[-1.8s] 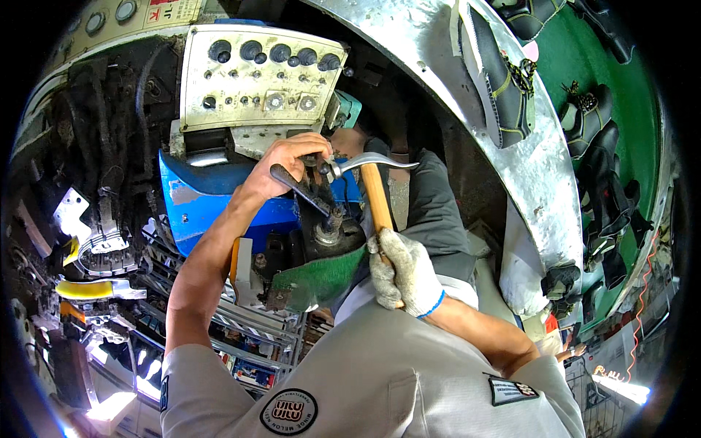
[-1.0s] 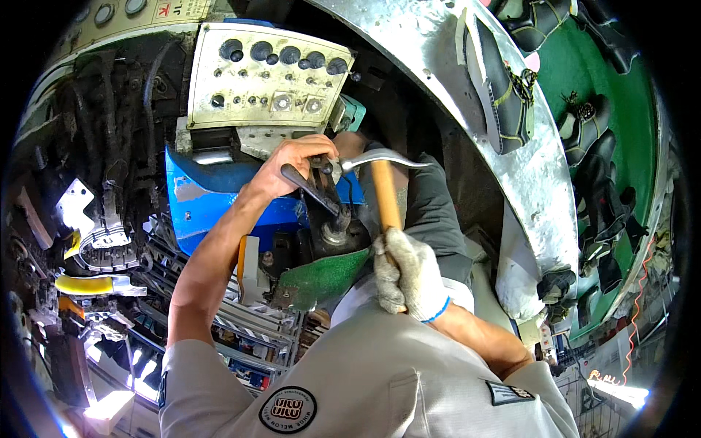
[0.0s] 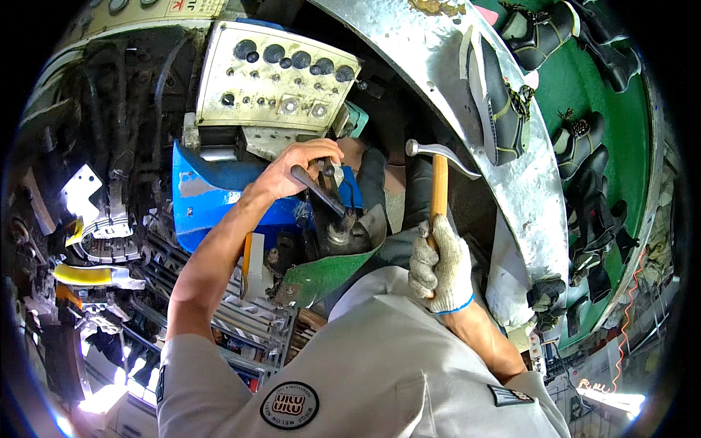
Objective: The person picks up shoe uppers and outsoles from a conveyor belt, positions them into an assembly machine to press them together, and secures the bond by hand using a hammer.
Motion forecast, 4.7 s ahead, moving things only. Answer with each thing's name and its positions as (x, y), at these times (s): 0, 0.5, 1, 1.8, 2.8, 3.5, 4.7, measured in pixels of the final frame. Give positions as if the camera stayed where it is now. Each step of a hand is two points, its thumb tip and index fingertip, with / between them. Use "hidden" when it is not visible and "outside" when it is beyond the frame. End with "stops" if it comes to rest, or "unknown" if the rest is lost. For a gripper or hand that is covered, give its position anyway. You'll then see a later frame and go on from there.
hammer with wooden handle: (439, 188) (450, 185) (455, 171) outside hidden hidden hidden
left hand: (324, 173)/(335, 159) (327, 174)/(331, 165) (326, 170)/(338, 163) (244, 219)/(243, 219) (254, 257)/(245, 254) (233, 241)/(224, 240) (438, 26)/(432, 7)
right hand: (441, 217)/(426, 236) (451, 212)/(438, 229) (457, 209)/(444, 230) outside unknown

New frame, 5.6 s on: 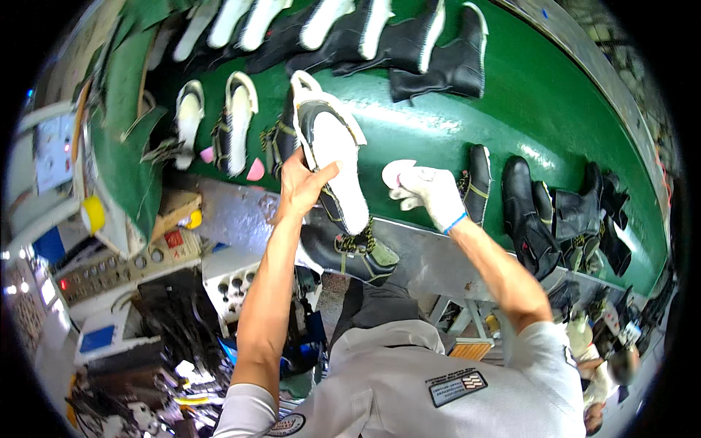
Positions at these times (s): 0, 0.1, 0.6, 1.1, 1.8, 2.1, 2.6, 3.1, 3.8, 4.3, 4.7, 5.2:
black laced shoe upper on a last: (334, 164) (316, 177) (218, 288) (211, 341) (204, 396) (207, 406) (231, 387) (227, 379) stops
pink half-round toe pad: (396, 173) (372, 174) (205, 295) (196, 355) (193, 408) (193, 402) hidden hidden hidden hidden hidden hidden
left hand: (339, 166)/(328, 151) (326, 188)/(311, 169) (258, 313)/(223, 290) (244, 351)/(214, 341) (231, 408)/(204, 384) (213, 410)/(208, 400) (224, 396)/(221, 386) (219, 385)/(218, 379) (229, 389)/(224, 380) (231, 384)/(226, 373) stops
right hand: (403, 173)/(396, 177) (385, 182)/(373, 186) (217, 309)/(219, 303) (205, 358)/(223, 363) (238, 417)/(202, 412) (246, 404)/(207, 403) (220, 383)/(230, 377) (213, 375)/(217, 365) (211, 377)/(212, 367) (213, 375)/(217, 370) (212, 374)/(220, 371) (213, 374)/(223, 374)

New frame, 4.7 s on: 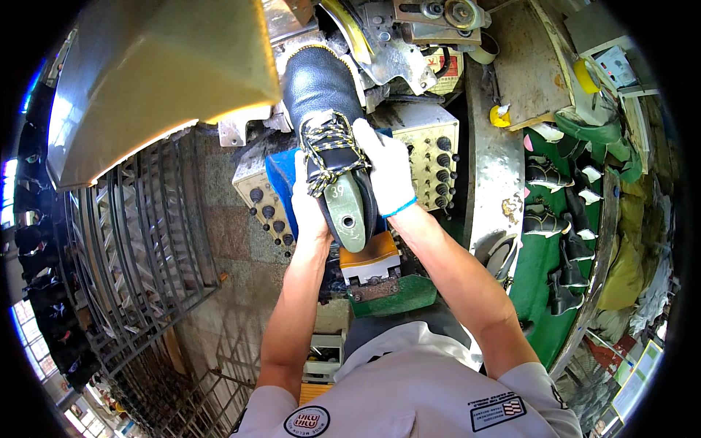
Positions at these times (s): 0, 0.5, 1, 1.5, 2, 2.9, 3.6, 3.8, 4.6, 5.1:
black laced shoe upper on a last: (331, 142) (330, 145) (326, 145) (333, 155) (331, 168) (318, 164) (331, 155) (322, 147) (511, 273) (527, 290)
left hand: (310, 161)/(321, 145) (313, 163)/(322, 147) (308, 166)/(325, 155) (290, 199)/(299, 175) (291, 186)/(307, 179) (352, 180)/(301, 188) (364, 179)/(340, 179) (350, 175)/(330, 177) (461, 243)/(462, 229) (565, 230)/(554, 247)
right hand: (358, 126)/(345, 138) (356, 128)/(344, 147) (354, 131)/(343, 145) (454, 176)/(436, 162) (499, 245)/(480, 231) (505, 245)/(490, 232) (484, 247)/(472, 230) (480, 245)/(467, 228) (554, 262)/(534, 217) (557, 295)/(552, 245)

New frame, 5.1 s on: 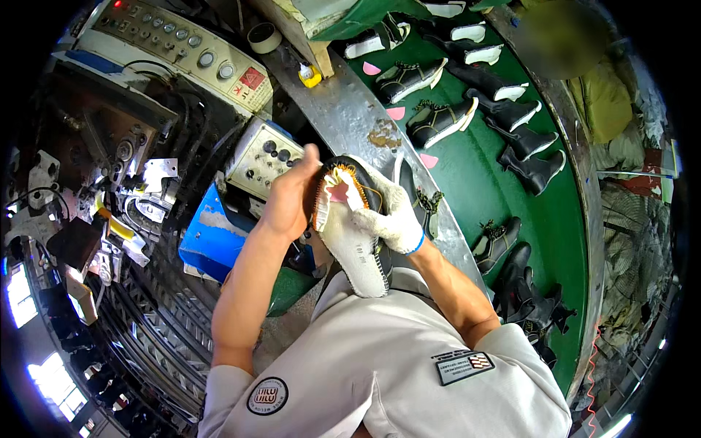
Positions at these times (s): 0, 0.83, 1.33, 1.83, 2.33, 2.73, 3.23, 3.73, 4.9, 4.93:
black laced shoe upper on a last: (353, 224) (388, 222) (408, 207) (470, 215) stops
black laced shoe upper on a last: (418, 203) (418, 203) (418, 203) (408, 202) (411, 186) (336, 187) (445, 223) (482, 229) (446, 192) (444, 191)
left hand: (314, 152)/(349, 165) (386, 183)/(386, 191) (407, 172)/(407, 177) (406, 189)/(389, 196) (364, 177)/(353, 164) (323, 234)/(340, 212) (406, 188)/(403, 186) (426, 170)/(427, 164) (428, 158)/(423, 161) (425, 158)/(420, 161)
right hand: (354, 218)/(348, 164) (385, 195)/(374, 167) (421, 182)/(411, 162) (418, 222)/(433, 188) (418, 198)/(406, 179) (352, 206)/(330, 177) (449, 227)/(444, 215) (481, 240)/(477, 232) (444, 225)/(439, 187) (442, 225)/(437, 186)

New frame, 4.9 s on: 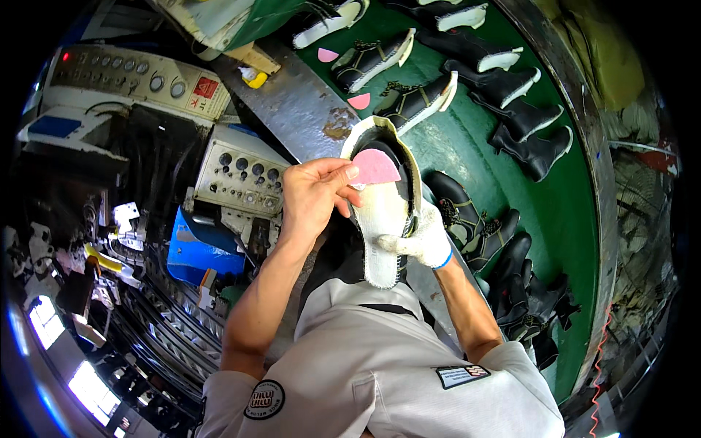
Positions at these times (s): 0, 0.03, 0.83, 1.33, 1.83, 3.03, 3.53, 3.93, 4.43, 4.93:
black laced shoe upper on a last: (383, 204) (379, 204) (311, 229) (261, 253) (241, 259) (189, 268) (158, 273) (166, 266) (155, 256) (155, 252)
pink half-round toe pad: (375, 168) (370, 168) (289, 188) (242, 207) (211, 225) (153, 222) hidden hidden hidden hidden
left hand: (355, 166)/(354, 167) (351, 167)/(350, 169) (276, 194)/(261, 210) (229, 230)/(234, 232) (212, 238)/(218, 239) (208, 282)/(214, 265) (201, 316)/(198, 319) (150, 280)/(153, 268) (141, 265)/(142, 260) (148, 268)/(158, 251)
right hand: (380, 245)/(384, 193) (377, 245)/(381, 192) (319, 265)/(323, 208) (275, 286)/(278, 211) (259, 288)/(258, 235) (192, 268)/(183, 245) (155, 279)/(162, 260) (153, 248)/(162, 256) (140, 240)/(142, 245) (144, 237)/(148, 239)

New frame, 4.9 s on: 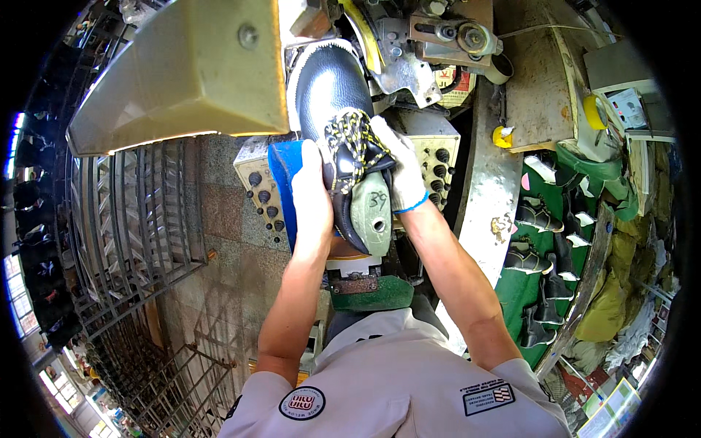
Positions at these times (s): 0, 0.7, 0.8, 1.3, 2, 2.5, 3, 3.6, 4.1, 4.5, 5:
black laced shoe upper on a last: (344, 145) (347, 145) (341, 145) (336, 144) (334, 144) (333, 148) (336, 156) (335, 161) (330, 152) (331, 150) (347, 173)
left hand: (303, 143)/(342, 146) (301, 142)/(338, 142) (300, 144)/(334, 144) (294, 140)/(331, 142) (299, 143)/(329, 142) (279, 153)/(307, 152) (366, 181)/(310, 152) (354, 176)/(315, 154) (359, 178)/(319, 156) (359, 183)/(318, 154) (347, 206)/(343, 179)
right hand: (376, 123)/(356, 123) (369, 118)/(351, 122) (366, 124)/(351, 127) (367, 128)/(348, 132) (360, 126)/(344, 134) (382, 148)/(376, 139) (461, 228)/(445, 214) (467, 245)/(451, 231) (473, 242)/(459, 229) (469, 247)/(455, 232) (471, 235)/(449, 218)

